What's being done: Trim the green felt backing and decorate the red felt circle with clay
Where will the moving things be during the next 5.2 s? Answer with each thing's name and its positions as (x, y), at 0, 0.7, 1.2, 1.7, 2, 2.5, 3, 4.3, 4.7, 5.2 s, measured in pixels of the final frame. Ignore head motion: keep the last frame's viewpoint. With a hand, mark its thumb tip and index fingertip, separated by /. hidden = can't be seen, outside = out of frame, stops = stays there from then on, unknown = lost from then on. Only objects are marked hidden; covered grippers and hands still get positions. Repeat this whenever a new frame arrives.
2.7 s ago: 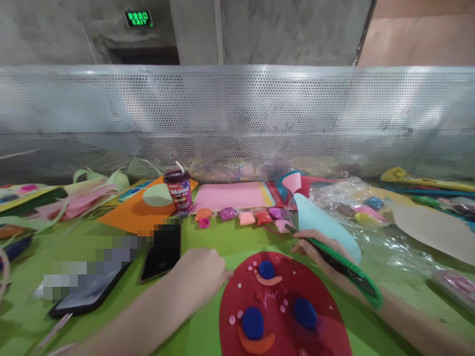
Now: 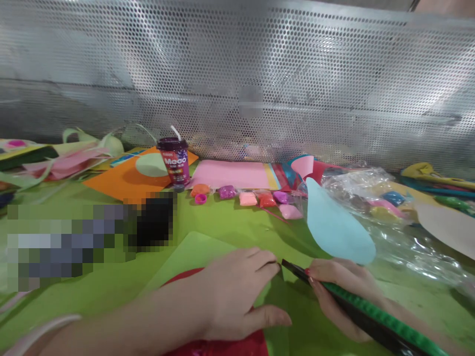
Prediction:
green utility knife: (360, 311) (344, 327) (340, 329) (334, 311) (352, 314) (359, 289) (377, 294) (321, 282) (319, 289) (318, 289)
red felt circle with clay decorations: (215, 331) (189, 309) (188, 309) (219, 337) (220, 336) (200, 340) (219, 329) (188, 300) stops
light green felt backing sheet: (189, 257) (190, 255) (189, 255) (191, 251) (184, 254) (243, 276) (300, 309) (266, 302) stops
left hand: (295, 322)/(285, 271) (305, 343)/(281, 282) (303, 348)/(280, 279) (269, 300)/(277, 274) (264, 285)/(264, 253) (231, 261)/(221, 246) (235, 306)/(239, 272) (263, 327)/(276, 274) (272, 331)/(281, 279) (271, 342)/(277, 289)
right hand: (314, 282)/(310, 284) (320, 296)/(311, 304) (322, 301)/(314, 316) (304, 277)/(297, 270) (314, 273)/(305, 271) (320, 252)/(307, 241) (319, 246)/(309, 237) (296, 265)/(292, 264) (296, 271)/(288, 270) unknown

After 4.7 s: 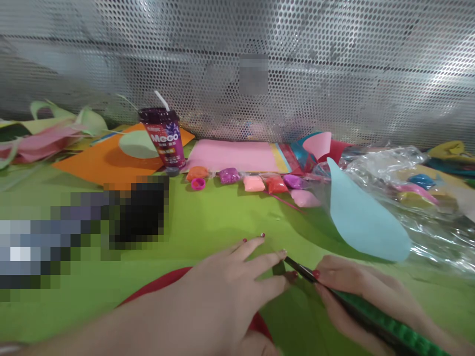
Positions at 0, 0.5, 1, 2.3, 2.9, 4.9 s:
green utility knife: (367, 312) (367, 312) (367, 312) (379, 311) (348, 272) hidden
red felt circle with clay decorations: (186, 316) (186, 316) (186, 316) (223, 327) (214, 346) (206, 313)
light green felt backing sheet: (286, 318) (286, 318) (286, 318) (280, 268) (255, 267) (229, 261)
left hand: outside/(302, 283) outside/(296, 294) outside/(293, 284) (287, 294)/(261, 222) (242, 334)/(256, 241) (216, 325)/(257, 234)

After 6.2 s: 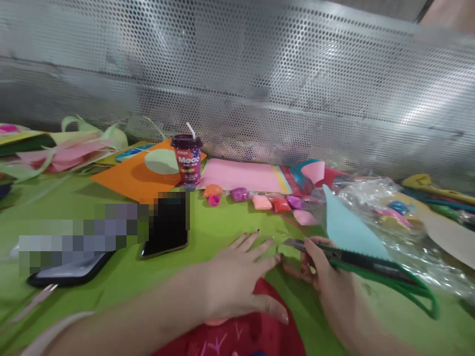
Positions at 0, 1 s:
green utility knife: (360, 264) (350, 283)
red felt circle with clay decorations: (234, 334) (258, 311)
light green felt backing sheet: (301, 302) (291, 297)
left hand: (296, 328)/(283, 255) (276, 331)/(293, 275)
right hand: (310, 236)/(308, 245) (319, 265)/(319, 268)

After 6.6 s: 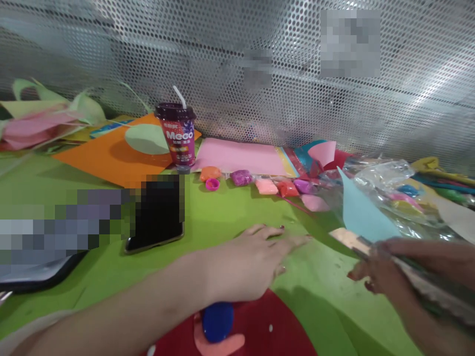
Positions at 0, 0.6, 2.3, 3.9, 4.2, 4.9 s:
green utility knife: hidden (384, 278) hidden hidden hidden (390, 285)
red felt circle with clay decorations: (234, 336) (243, 313) (242, 315) (259, 325) (257, 327) (262, 316)
light green felt backing sheet: (312, 292) (306, 289) (303, 287) (304, 298) (307, 301) (305, 293)
left hand: (282, 267)/(305, 243) (288, 268)/(295, 264) (281, 269)/(293, 264) (266, 278)/(296, 264) (269, 277)/(299, 264) (275, 279)/(301, 263)

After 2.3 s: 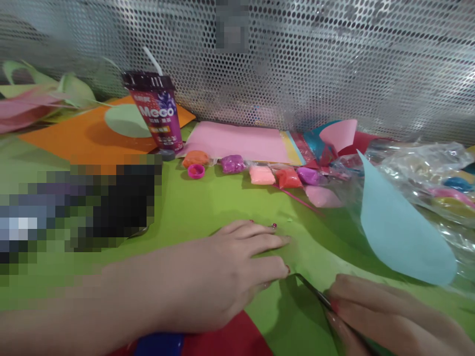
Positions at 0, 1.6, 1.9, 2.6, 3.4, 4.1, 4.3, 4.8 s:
green utility knife: hidden hidden hidden (450, 352) (418, 229) (355, 219) stops
red felt circle with clay decorations: (200, 344) outside outside (229, 346) (164, 337) (151, 326) stops
light green felt backing sheet: (293, 311) (294, 325) (298, 331) (295, 320) (309, 349) (218, 275) stops
left hand: (264, 283)/(284, 275) (246, 290)/(289, 275) (251, 289)/(293, 276) (256, 294)/(295, 276) (291, 347)/(308, 301) (281, 320)/(291, 271) (283, 322)/(291, 274) (285, 335)/(305, 290)

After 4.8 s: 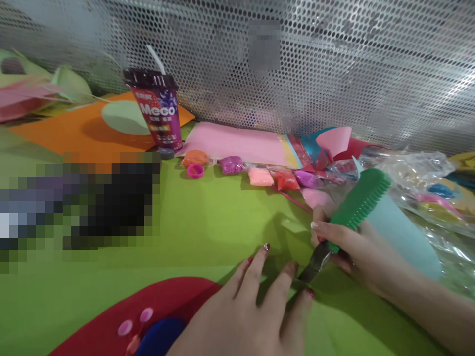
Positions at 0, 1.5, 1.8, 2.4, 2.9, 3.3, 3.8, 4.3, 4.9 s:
green utility knife: (347, 220) (347, 219) (347, 219) (348, 219) (349, 218) (351, 217) (353, 215) outside (404, 346)
red felt circle with clay decorations: (152, 326) (152, 326) (152, 326) (152, 326) (152, 326) (152, 326) (152, 326) (146, 337) outside
light green felt backing sheet: (219, 275) (219, 275) (219, 275) (219, 275) (219, 275) (219, 275) (219, 275) (301, 297) (308, 340)
left hand: (282, 332)/(301, 289) (272, 320)/(279, 271) (276, 326)/(284, 275) (284, 328)/(302, 287) (286, 330)/(306, 293) (286, 334)/(306, 292) (282, 342)/(299, 288) (295, 347)/(306, 293) (295, 269)/(294, 251)
right hand: (303, 223)/(318, 233) (304, 223)/(319, 233) (304, 224)/(318, 234) (305, 227)/(317, 234) (306, 219)/(319, 235) (307, 217)/(321, 234) (312, 212)/(325, 232) (392, 184)/(362, 221) (317, 281)/(324, 246)

